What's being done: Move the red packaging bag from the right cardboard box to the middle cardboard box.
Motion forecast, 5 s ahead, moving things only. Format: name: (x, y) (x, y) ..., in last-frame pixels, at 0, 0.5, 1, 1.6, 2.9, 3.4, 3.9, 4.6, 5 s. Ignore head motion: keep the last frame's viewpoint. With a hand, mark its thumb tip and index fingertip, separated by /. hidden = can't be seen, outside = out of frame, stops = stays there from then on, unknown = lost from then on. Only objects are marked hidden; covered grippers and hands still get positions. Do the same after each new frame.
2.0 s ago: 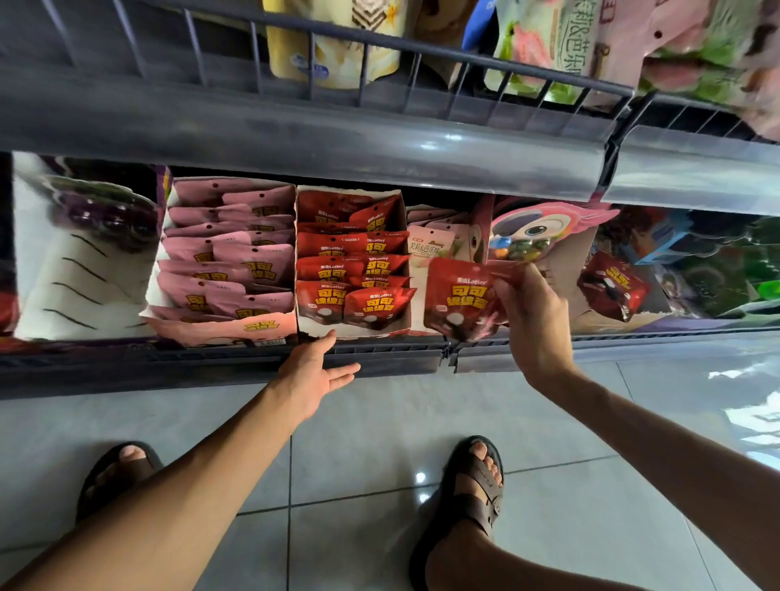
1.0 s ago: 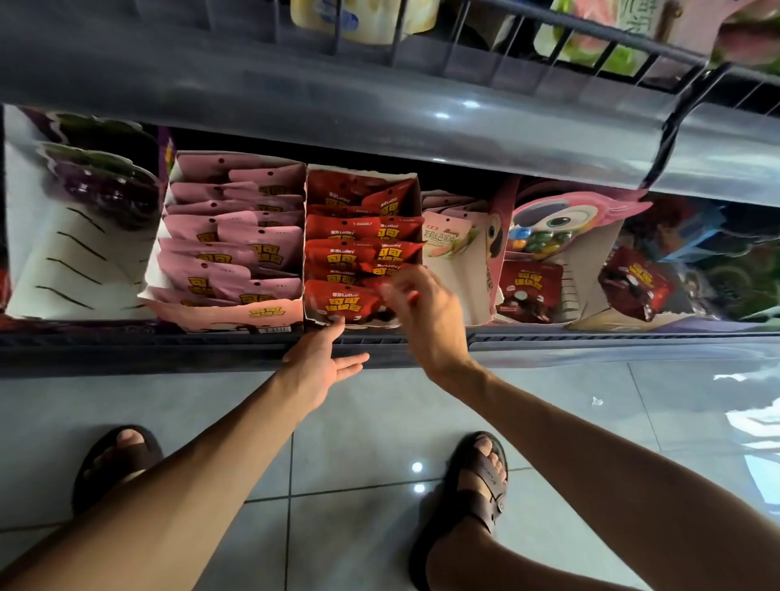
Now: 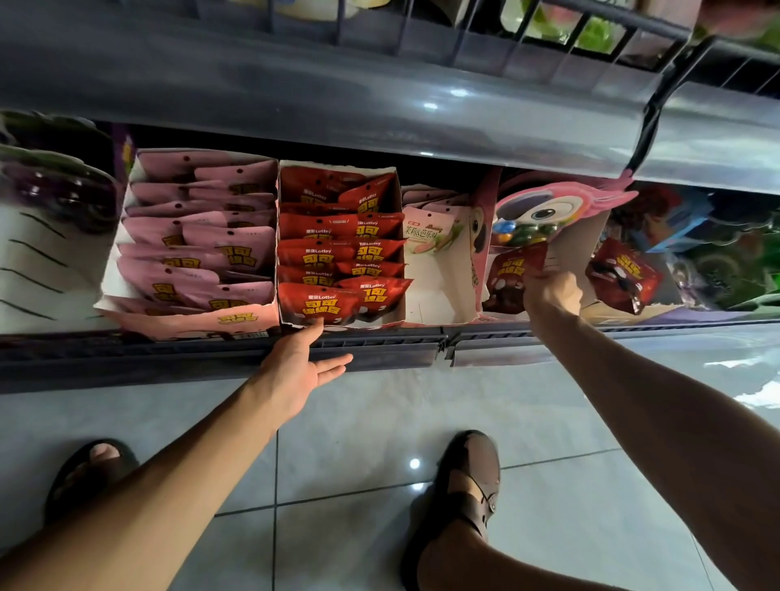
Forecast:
red snack bag: (513, 278) (435, 290) (360, 299) (362, 300) (369, 302) stops
red snack bag: (623, 277) (623, 277) (623, 277) (623, 277) (623, 277) (617, 284) (611, 292) (333, 241) (319, 243)
left hand: (326, 319)/(318, 317) (326, 322)/(317, 317) (328, 322)/(320, 323) (327, 324)/(320, 322) (357, 316)/(322, 332) (362, 326)/(357, 328) (358, 325)/(334, 320) (322, 323)/(308, 326) (324, 324)/(309, 326)
right hand: (532, 273)/(538, 285) (456, 295)/(460, 299) (386, 298)/(384, 298) (384, 280)/(393, 278) (586, 276)/(615, 276) unknown

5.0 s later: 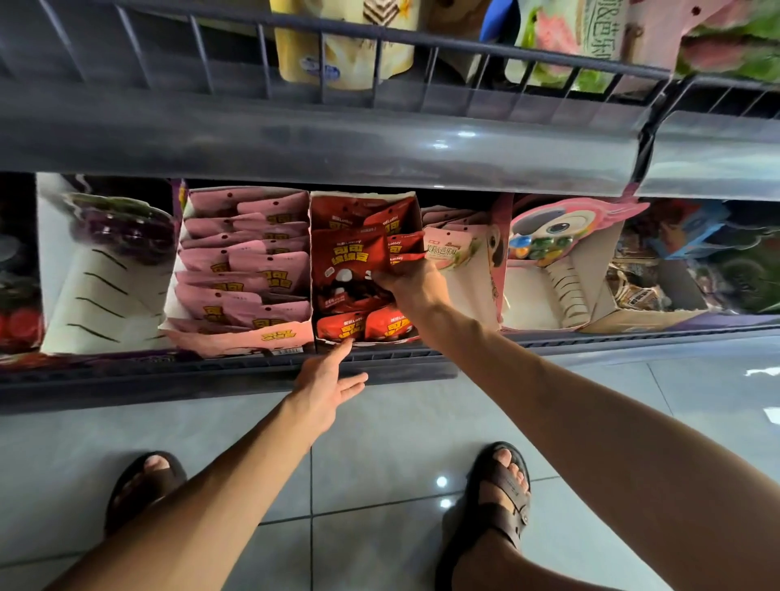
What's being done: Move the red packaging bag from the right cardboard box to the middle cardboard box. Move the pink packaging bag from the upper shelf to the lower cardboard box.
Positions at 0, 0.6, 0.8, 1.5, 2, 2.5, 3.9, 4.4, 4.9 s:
pink and green peach pouch: (585, 43) (585, 43) (585, 43) (585, 43) outside outside (458, 250) (457, 255) (455, 259)
left hand: (354, 338)/(340, 341) (354, 345)/(336, 347) (366, 353)/(343, 351) (426, 69)/(367, 172) (383, 114)/(378, 173) (386, 108)/(383, 166) (389, 317)/(344, 346) unknown
right hand: (374, 273)/(379, 264) (424, 279)/(420, 278) (448, 288)/(445, 289) (679, 67)/(695, 40) (610, 25)/outside outside (479, 255)/(467, 248) unknown

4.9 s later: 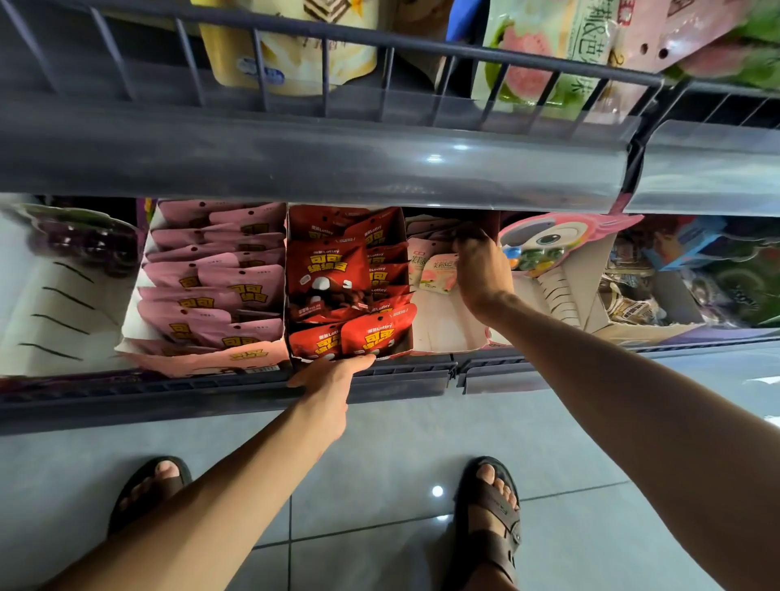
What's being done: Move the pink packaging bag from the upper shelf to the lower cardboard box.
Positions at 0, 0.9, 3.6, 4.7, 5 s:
pink and green peach pouch: (558, 63) (505, 62) (428, 278) (496, 300) (496, 300)
left hand: (376, 348)/(340, 369) (352, 334)/(326, 340) (370, 345)/(362, 350) (420, 117)/(415, 184) (416, 118)/(408, 188)
right hand: (471, 251)/(459, 248) (568, 12)/outside (446, 270)/(436, 244) (588, 28)/outside outside

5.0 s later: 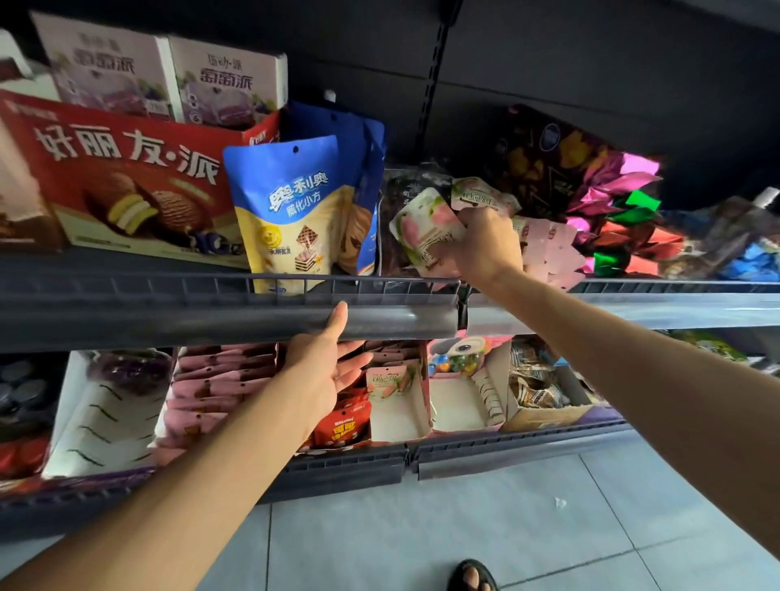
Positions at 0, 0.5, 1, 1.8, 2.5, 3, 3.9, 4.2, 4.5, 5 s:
pink and green peach pouch: (428, 230) (439, 325) (393, 388) (389, 387) (399, 390) stops
pink and green peach pouch: (484, 196) (484, 196) (484, 196) (484, 196) (484, 196) (480, 201) (472, 198) (466, 192) (455, 233) (445, 234)
left hand: (347, 302)/(348, 330) (333, 342)/(321, 277) (336, 329)/(324, 280) (339, 327)/(322, 281) (331, 331)/(324, 283) stops
right hand: (433, 246)/(450, 230) (444, 333)/(456, 301) (410, 384)/(408, 378) (403, 375)/(399, 378) (422, 379)/(415, 371) (477, 238)/(498, 203) (510, 167)/(486, 154) (483, 199)/(460, 187) (481, 240)/(459, 225) (478, 194)/(447, 191)

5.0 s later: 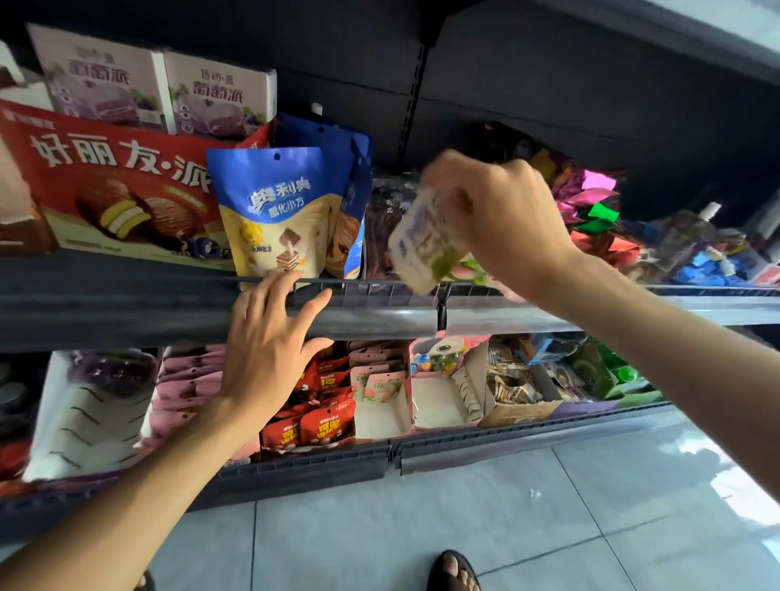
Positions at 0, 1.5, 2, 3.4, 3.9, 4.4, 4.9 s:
pink and green peach pouch: (425, 241) (367, 389) (370, 397) (370, 397) hidden hidden hidden
pink and green peach pouch: (440, 219) (440, 219) (426, 235) (418, 316) (379, 393) stops
right hand: (455, 206)/(427, 202) (376, 383)/(380, 372) (414, 276)/(414, 269) (433, 294)/(416, 306) (396, 386)/(400, 387) (390, 389)/(398, 394) (394, 386)/(408, 371)

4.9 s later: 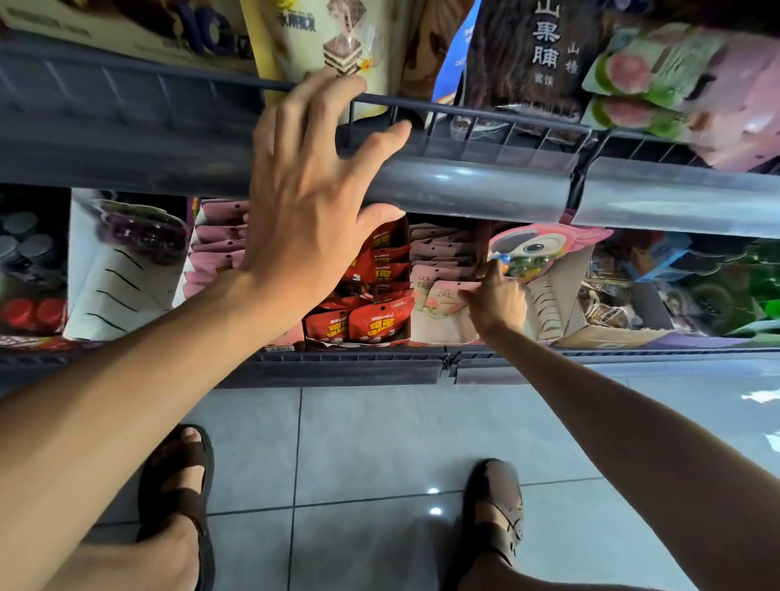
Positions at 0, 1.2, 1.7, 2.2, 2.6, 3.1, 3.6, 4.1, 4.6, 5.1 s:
pink and green peach pouch: (450, 297) (470, 303) (470, 303) hidden hidden hidden hidden hidden hidden hidden
pink and green peach pouch: (676, 69) (635, 57) (542, 214) (445, 298) (430, 300) (426, 300) (450, 306) stops
pink and green peach pouch: (664, 122) (664, 122) (664, 122) (664, 122) (664, 122) (664, 122) (664, 122) (689, 80) (662, 86) (672, 57)
right hand: (465, 288)/(485, 272) (645, 75)/outside (560, 223)/(573, 209) (462, 290)/(446, 272) (446, 291)/(435, 279) (444, 296)/(438, 292) (454, 286)/(454, 267) (692, 86)/(773, 46) (638, 106)/(751, 58) (679, 87)/outside

